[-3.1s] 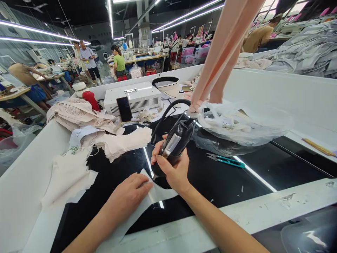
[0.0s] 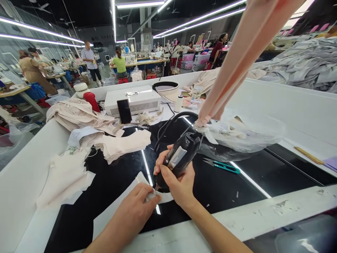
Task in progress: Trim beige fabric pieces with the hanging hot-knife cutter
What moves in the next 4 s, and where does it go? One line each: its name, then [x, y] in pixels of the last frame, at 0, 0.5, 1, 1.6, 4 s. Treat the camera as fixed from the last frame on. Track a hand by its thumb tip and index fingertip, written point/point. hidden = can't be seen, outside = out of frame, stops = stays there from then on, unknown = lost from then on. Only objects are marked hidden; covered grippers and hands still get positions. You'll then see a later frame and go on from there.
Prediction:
black hot-knife cutter: [180, 156] [218, 137] stops
beige fabric piece: [126, 197] [133, 182] [139, 169] [130, 140] [123, 143]

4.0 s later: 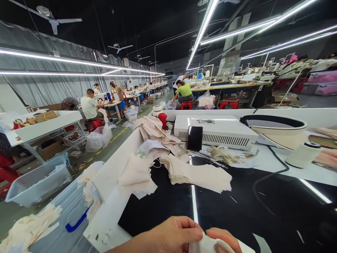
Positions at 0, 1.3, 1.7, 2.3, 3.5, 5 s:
beige fabric piece: [210, 245] [208, 252] outside [219, 228] [208, 238] [211, 229]
left hand: [204, 233]/[200, 234] [215, 249]/[208, 249] [206, 238]/[202, 246] [218, 227]/[215, 225] outside outside

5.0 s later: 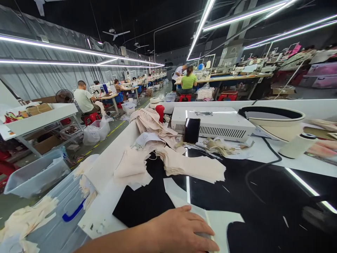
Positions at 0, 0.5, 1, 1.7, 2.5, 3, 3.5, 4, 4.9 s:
beige fabric piece: [203, 214] [206, 220] [208, 227] [206, 227] [206, 226] [204, 226] [204, 225] stops
left hand: outside/[213, 249] outside/[215, 252] outside outside outside outside stops

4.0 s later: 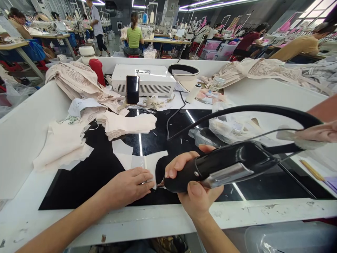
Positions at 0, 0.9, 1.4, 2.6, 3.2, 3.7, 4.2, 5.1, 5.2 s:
black hot-knife cutter: [221, 167] [215, 167] [218, 167] [213, 166] [212, 163] [207, 163] [244, 159] [237, 155] [238, 155]
beige fabric piece: [140, 162] [140, 162] [140, 162] [140, 161] [138, 161] [138, 162] [140, 174] [131, 172] [131, 172]
left hand: [150, 189]/[154, 184] [150, 189]/[155, 184] [151, 189]/[156, 182] [149, 188]/[155, 184] [149, 188]/[152, 183] [148, 187]/[152, 184] [150, 210]/[153, 205] [164, 186]/[167, 181] [164, 186]/[167, 181]
right hand: [189, 178]/[202, 148] [183, 176]/[199, 148] [184, 177]/[198, 148] [182, 176]/[196, 148] [180, 171]/[196, 146] [176, 168]/[193, 148] [204, 161]/[223, 140] [206, 158]/[216, 151] [208, 158]/[217, 150]

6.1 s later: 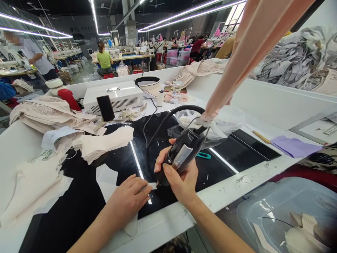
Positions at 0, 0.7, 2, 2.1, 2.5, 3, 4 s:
black hot-knife cutter: [183, 153] [186, 154] [182, 152] [176, 152] [170, 151] [178, 152] [173, 161]
left hand: [147, 195]/[153, 188] [140, 199]/[148, 196] [135, 199]/[147, 195] stops
right hand: [161, 162]/[170, 150] [165, 163]/[174, 144] [161, 163]/[169, 144] [156, 164]/[165, 143] [152, 162]/[160, 144] [157, 161]/[166, 143] [153, 171]/[161, 150]

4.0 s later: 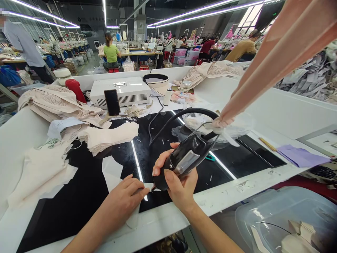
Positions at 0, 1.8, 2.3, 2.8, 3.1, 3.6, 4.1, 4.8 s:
black hot-knife cutter: [184, 159] [166, 167] [193, 168] [197, 172] [197, 174] [187, 154] [181, 153] [181, 161]
beige fabric piece: [118, 183] hidden [127, 175] stops
right hand: [163, 167]/[171, 147] [141, 177]/[161, 163] [166, 173]/[181, 162] [164, 178]/[180, 164] [166, 181]/[180, 160] [163, 163]/[175, 149] [156, 161]/[169, 151] [152, 168]/[168, 154]

